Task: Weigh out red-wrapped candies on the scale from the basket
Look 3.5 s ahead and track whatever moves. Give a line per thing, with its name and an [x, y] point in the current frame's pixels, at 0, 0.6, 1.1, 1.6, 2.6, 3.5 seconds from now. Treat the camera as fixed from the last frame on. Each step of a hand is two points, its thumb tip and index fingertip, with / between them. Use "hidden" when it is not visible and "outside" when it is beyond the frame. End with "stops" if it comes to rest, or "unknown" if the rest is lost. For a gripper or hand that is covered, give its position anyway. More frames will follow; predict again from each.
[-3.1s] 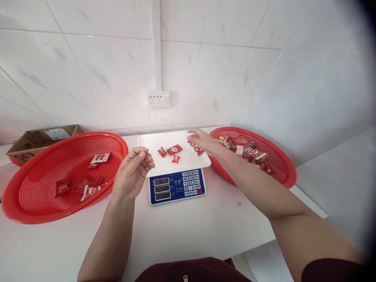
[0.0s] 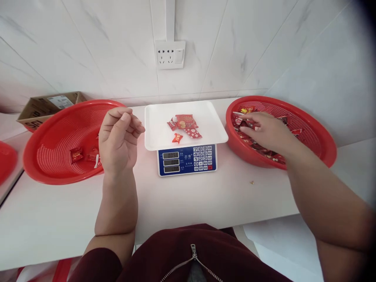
orange-red candy with yellow lettering: hidden hidden hidden [249, 122] [183, 139] [183, 139]
left hand: [128, 112]/[128, 114] [136, 113]/[136, 114] [137, 113]/[137, 113] [136, 113]/[136, 113] [134, 112]/[134, 115] [143, 115]/[139, 111]
right hand: [242, 127]/[238, 118] [247, 146]/[239, 140] [248, 145]/[240, 143] [247, 125]/[248, 125] [249, 148]/[245, 141] [257, 144]/[249, 142]

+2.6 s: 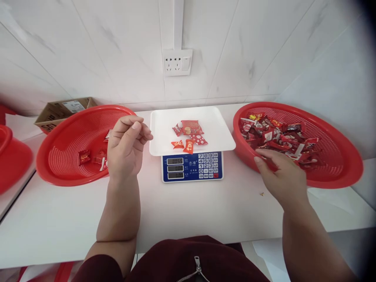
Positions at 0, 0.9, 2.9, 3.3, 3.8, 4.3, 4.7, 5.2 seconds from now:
small red candy with white label: hidden hidden hidden [252, 146] [223, 149] [223, 145] [223, 142] [221, 143]
left hand: [140, 119]/[140, 122] [148, 122]/[145, 118] [137, 119]/[138, 121] [145, 122]/[145, 121] [147, 123]/[147, 121] [146, 123]/[146, 122] [145, 118]/[145, 122] [142, 118]/[141, 122]
right hand: [259, 158]/[254, 150] [268, 153]/[259, 150] unknown

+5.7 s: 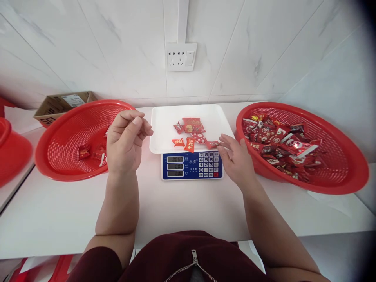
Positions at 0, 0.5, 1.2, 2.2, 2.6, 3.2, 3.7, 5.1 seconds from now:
large red packet with gold print: [193, 125] [193, 125] [193, 125] [193, 125] [193, 125] [193, 125] [197, 123] [176, 105]
small red candy with white label: [212, 144] [213, 144] [213, 145] [217, 143] [229, 143] [202, 169] [203, 171] [198, 173]
left hand: [141, 114]/[141, 118] [141, 115]/[141, 117] [140, 117]/[141, 117] [141, 117]/[141, 118] [144, 118]/[145, 119] [177, 138]/[176, 134] [192, 133]/[195, 125] [172, 109]/[169, 99]
right hand: [218, 146]/[217, 135] [218, 148]/[216, 140] [213, 146]/[211, 139] [216, 146]/[214, 142] [226, 148]/[223, 142] [203, 170]/[198, 169] [204, 171]/[197, 173] [198, 173]/[193, 174]

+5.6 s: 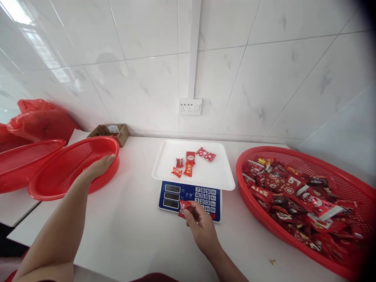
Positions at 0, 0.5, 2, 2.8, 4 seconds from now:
large red packet with gold print: [150, 151] [126, 159] stops
small red candy with white label: [185, 208] [183, 208] [183, 210] [195, 203] [192, 203]
right hand: [184, 209]/[182, 210] [182, 208]/[180, 208] [182, 210]/[181, 209] [197, 201]/[194, 204] [192, 202]/[190, 204]

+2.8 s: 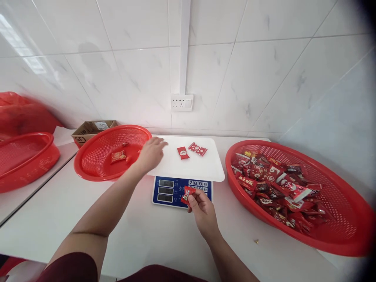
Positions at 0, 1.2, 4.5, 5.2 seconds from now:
small red candy with white label: [189, 195] [184, 195] [187, 170] [187, 170]
left hand: [159, 150]/[167, 145] [195, 153]/[205, 149] [148, 157]/[149, 150] [143, 156]/[145, 149]

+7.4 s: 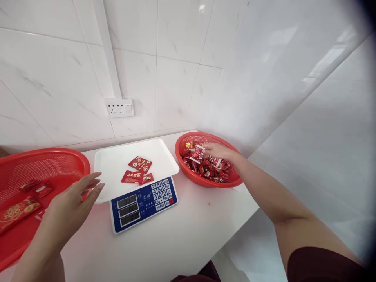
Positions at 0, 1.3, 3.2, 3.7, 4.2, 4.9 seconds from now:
red packet with yellow corner: hidden [186, 143] [158, 165] stops
dark red wrapped candy: hidden hidden hidden hidden [196, 150] [154, 154]
right hand: [200, 152]/[202, 155] [183, 144]/[183, 144] [198, 146]/[203, 153] [199, 162]/[196, 161] [196, 155]/[195, 151] [146, 158]/[149, 152]

